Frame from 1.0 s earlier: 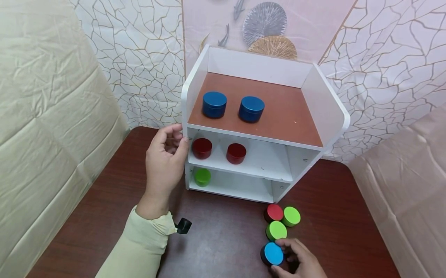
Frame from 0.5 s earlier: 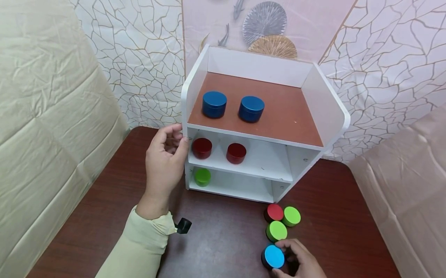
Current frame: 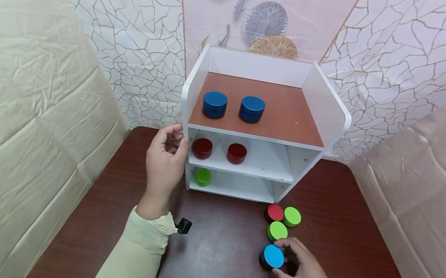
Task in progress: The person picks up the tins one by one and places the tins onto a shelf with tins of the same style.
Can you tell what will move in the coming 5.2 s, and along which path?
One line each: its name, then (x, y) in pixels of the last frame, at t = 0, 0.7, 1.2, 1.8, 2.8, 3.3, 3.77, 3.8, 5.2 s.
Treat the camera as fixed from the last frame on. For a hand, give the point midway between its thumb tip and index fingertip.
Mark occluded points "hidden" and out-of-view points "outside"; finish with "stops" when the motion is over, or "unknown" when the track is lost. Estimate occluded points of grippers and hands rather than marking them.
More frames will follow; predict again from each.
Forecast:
blue round tin: (272, 257) (274, 245) (285, 226) (298, 191) (294, 121) (289, 109) (287, 107) (287, 107) (285, 114)
right hand: (276, 255) (277, 243) (289, 223) (305, 188) (300, 116) (296, 102) (293, 101) (293, 101) (292, 108)

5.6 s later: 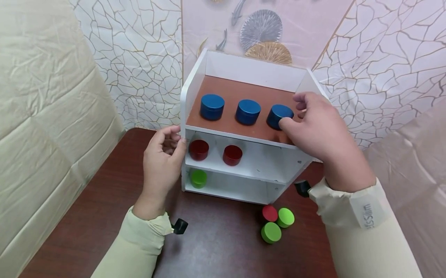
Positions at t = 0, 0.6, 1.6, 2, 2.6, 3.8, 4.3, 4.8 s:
right hand: (294, 107) (304, 130) (292, 200) (286, 216) (282, 229) (277, 218) (274, 215) (275, 213)

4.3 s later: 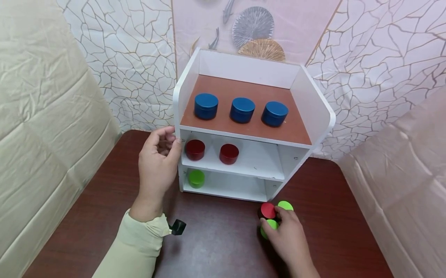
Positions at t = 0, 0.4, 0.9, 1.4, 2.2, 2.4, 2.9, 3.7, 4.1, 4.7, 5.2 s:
red round tin: (267, 212) (267, 212) (267, 212) (267, 211) (270, 207) (269, 207) (270, 187) (260, 156) stops
right hand: (272, 213) (273, 211) (273, 211) (273, 209) (275, 207) (274, 206) (275, 186) (264, 155) stops

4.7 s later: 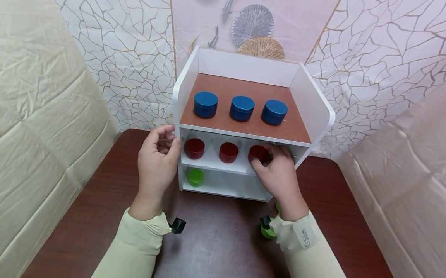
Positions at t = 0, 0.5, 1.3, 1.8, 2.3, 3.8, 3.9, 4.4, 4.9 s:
green round tin: (269, 229) (269, 229) (269, 229) (269, 229) (269, 229) (271, 228) (270, 228) (267, 226) (259, 210)
right hand: (261, 152) (262, 152) (268, 161) (280, 184) (277, 204) (272, 224) (272, 224) (269, 223) (261, 208)

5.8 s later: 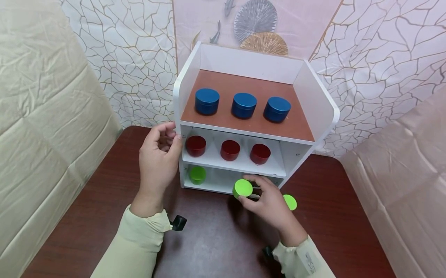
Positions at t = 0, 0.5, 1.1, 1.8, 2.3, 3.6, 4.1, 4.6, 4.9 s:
green round tin: (242, 189) (233, 182) (225, 179) stops
right hand: (245, 187) (235, 181) (228, 176) (225, 177) (225, 179) (241, 191) (255, 198) (278, 196) (287, 193)

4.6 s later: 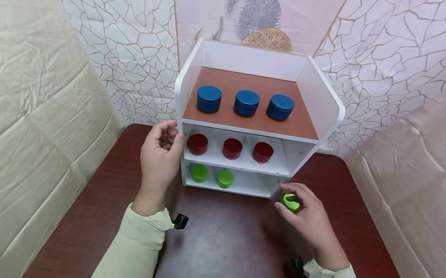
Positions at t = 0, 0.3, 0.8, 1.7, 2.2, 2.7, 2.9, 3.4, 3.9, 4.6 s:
green round tin: (291, 202) (291, 202) (291, 202) (290, 202) (290, 202) (290, 202) (291, 202) (294, 202) (285, 204) (261, 192)
right hand: (281, 195) (290, 192) (293, 194) (290, 199) (291, 200) (291, 200) (292, 201) (294, 200) (286, 201) (263, 191)

